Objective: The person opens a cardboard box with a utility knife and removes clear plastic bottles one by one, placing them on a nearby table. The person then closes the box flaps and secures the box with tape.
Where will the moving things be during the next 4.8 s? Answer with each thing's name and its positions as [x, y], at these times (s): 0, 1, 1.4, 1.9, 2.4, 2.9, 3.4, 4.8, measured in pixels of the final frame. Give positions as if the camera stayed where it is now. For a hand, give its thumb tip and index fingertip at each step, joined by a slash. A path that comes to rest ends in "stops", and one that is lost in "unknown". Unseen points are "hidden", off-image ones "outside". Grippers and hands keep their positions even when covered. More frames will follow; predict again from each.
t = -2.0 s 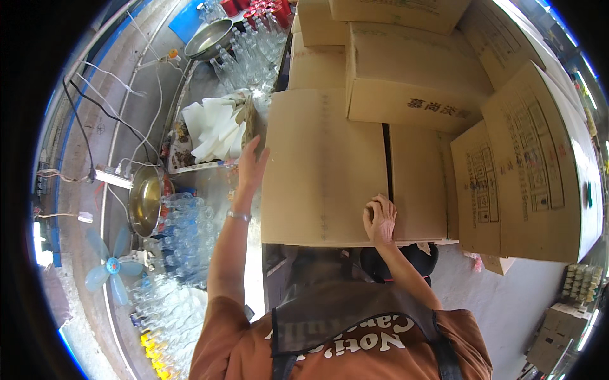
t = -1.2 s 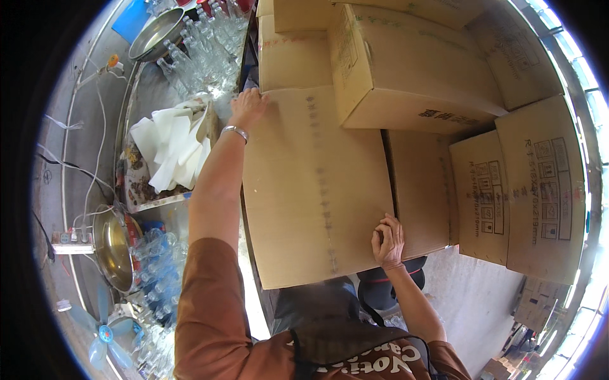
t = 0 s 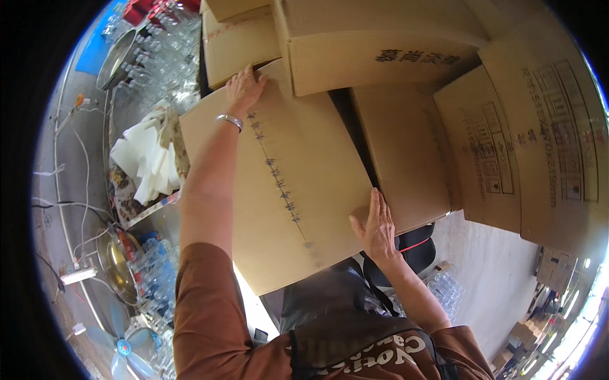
cardboard box with bottle dividers: [281, 180] [279, 191] [285, 205] [298, 220] [290, 214] [304, 209] [307, 204] [302, 217]
small teal utility knife: [608, 167] [608, 167] [608, 167] [608, 167] [608, 167] [608, 167] [608, 167] [265, 111]
left hand: [266, 73]/[251, 70] [272, 101]/[263, 102] [265, 94]/[255, 98] [301, 116]/[291, 111] [232, 292]/[243, 281] [258, 288]/[270, 285] [259, 279]/[272, 274] [252, 131]/[247, 118]
right hand: [355, 217]/[378, 190] [355, 250]/[380, 218] [353, 243]/[377, 214] [363, 271]/[382, 245] [374, 268]/[359, 279] [390, 257]/[381, 273] unknown

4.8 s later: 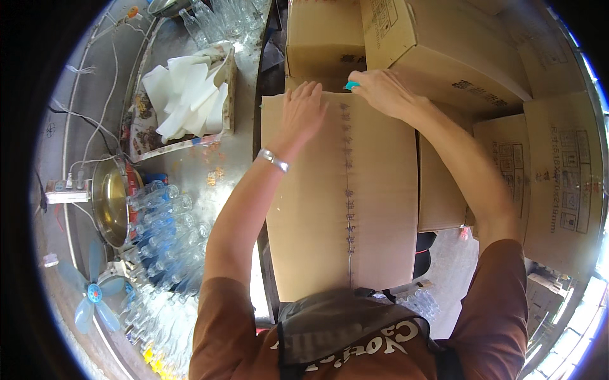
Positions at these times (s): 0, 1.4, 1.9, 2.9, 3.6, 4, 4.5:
cardboard box with bottle dividers: [343, 195] [342, 187] [343, 189] [343, 183] [342, 188] stops
small teal utility knife: [352, 85] [343, 71] [367, 79] hidden [375, 151] [374, 167] [381, 167]
left hand: [322, 100]/[320, 87] [334, 86]/[330, 93] [343, 95]/[335, 97] [342, 96]/[341, 100] [340, 99]/[335, 97] [335, 94]/[331, 96] [347, 84]/[342, 84]
right hand: [354, 87]/[358, 84] [354, 68]/[354, 67] [376, 85]/[380, 81] [356, 81]/[357, 81] [374, 158]/[376, 151] [371, 168]/[371, 165] [379, 167]/[374, 168]

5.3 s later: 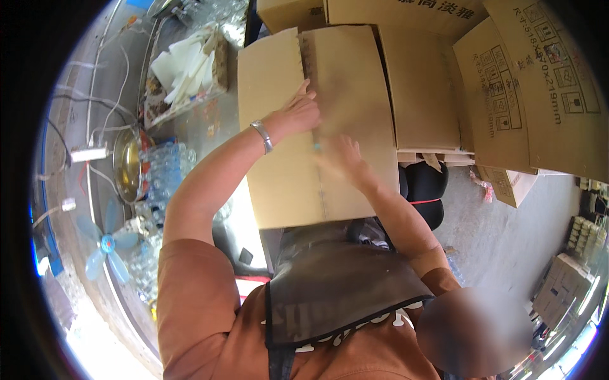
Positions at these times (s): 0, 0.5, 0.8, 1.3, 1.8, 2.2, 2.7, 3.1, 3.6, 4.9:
cardboard box with bottle dividers: [319, 128] [317, 139] [313, 150] [320, 140] [322, 137] [318, 141] [320, 132] [312, 132] [311, 121] [315, 119]
small teal utility knife: [319, 147] [331, 242] [334, 237] [342, 232] [339, 236] [334, 232] [388, 221] [436, 106] [445, 89] hidden
left hand: [316, 121]/[302, 121] [315, 144]/[301, 144] [306, 159]/[290, 161] [343, 169]/[333, 140] [346, 154]/[324, 136] [338, 156]/[327, 144] [327, 170]/[324, 150] [329, 188]/[328, 161] [387, 178]/[386, 156] [218, 149]/[209, 146]
right hand: [317, 152]/[325, 151] [334, 240]/[341, 237] [336, 229]/[336, 232] [344, 220]/[339, 219] [340, 222]/[336, 217] [335, 217]/[331, 215] [390, 214]/[386, 212] [431, 104]/[431, 112] [318, 186]/[307, 166] [368, 71]/[364, 76]

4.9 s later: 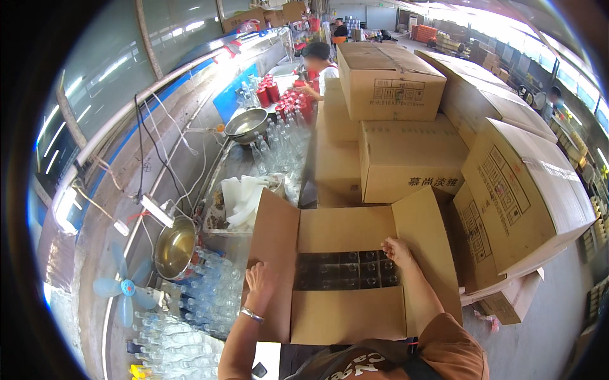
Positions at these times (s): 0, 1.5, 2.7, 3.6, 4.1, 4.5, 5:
cardboard box with bottle dividers: [348, 271] [350, 258] [353, 274] stops
clear bottles: hidden hidden hidden [203, 230] [227, 273] hidden hidden
pair of clear bottles: hidden hidden hidden [237, 193] [230, 249] [226, 247] [222, 240]
left hand: [274, 274]/[267, 270] [319, 246]/[313, 231] [343, 216]/[340, 206] [187, 219]/[184, 217] [234, 268]/[228, 269] [227, 266]/[222, 268] [238, 264]/[227, 261]
right hand: [388, 238]/[385, 241] [375, 190]/[377, 188] [348, 218]/[352, 210] [222, 149]/[228, 145] [209, 240]/[213, 233] [202, 235]/[207, 228] [202, 227]/[206, 223]

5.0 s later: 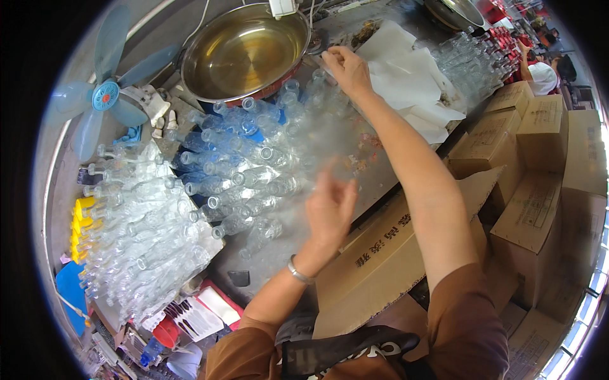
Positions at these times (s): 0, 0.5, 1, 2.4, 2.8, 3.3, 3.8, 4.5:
pair of clear bottles: hidden hidden hidden hidden [474, 239] [550, 358] [296, 308] hidden
pair of clear bottles: hidden hidden hidden hidden [452, 238] [529, 301] [477, 206] [367, 144]
left hand: [347, 182]/[331, 157] [342, 82]/[335, 70] [493, 149]/[500, 128] [447, 218]/[450, 199] [474, 246]/[481, 233] unknown
right hand: [321, 55]/[329, 51] [519, 254]/[512, 247] [461, 279]/[461, 275] [452, 248]/[462, 240] [447, 236]/[457, 230] [546, 282]/[556, 275] [564, 143]/[550, 133] [358, 106]/[367, 96]

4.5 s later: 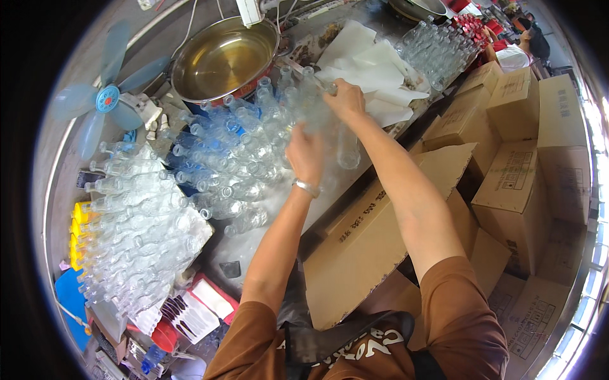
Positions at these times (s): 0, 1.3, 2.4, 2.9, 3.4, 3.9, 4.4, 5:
cardboard box with bottle dividers: [395, 252] [395, 252] [428, 245] [407, 255] stops
clear bottle: hidden hidden hidden hidden hidden [453, 235] [367, 335] [280, 193]
pair of clear bottles: hidden hidden hidden hidden hidden [513, 269] [500, 176] [337, 184]
left hand: [315, 133]/[304, 124] [417, 168]/[425, 149] [397, 212]/[407, 194] [409, 216]/[409, 205] [415, 224]/[411, 211] [467, 225]/[463, 218] [400, 312]/[402, 327] [298, 189]/[289, 189]
right hand: [324, 95]/[333, 86] [439, 248]/[440, 248] [476, 226]/[475, 221] [447, 218]/[454, 216] [463, 222]/[469, 222] [552, 250]/[556, 246] unknown

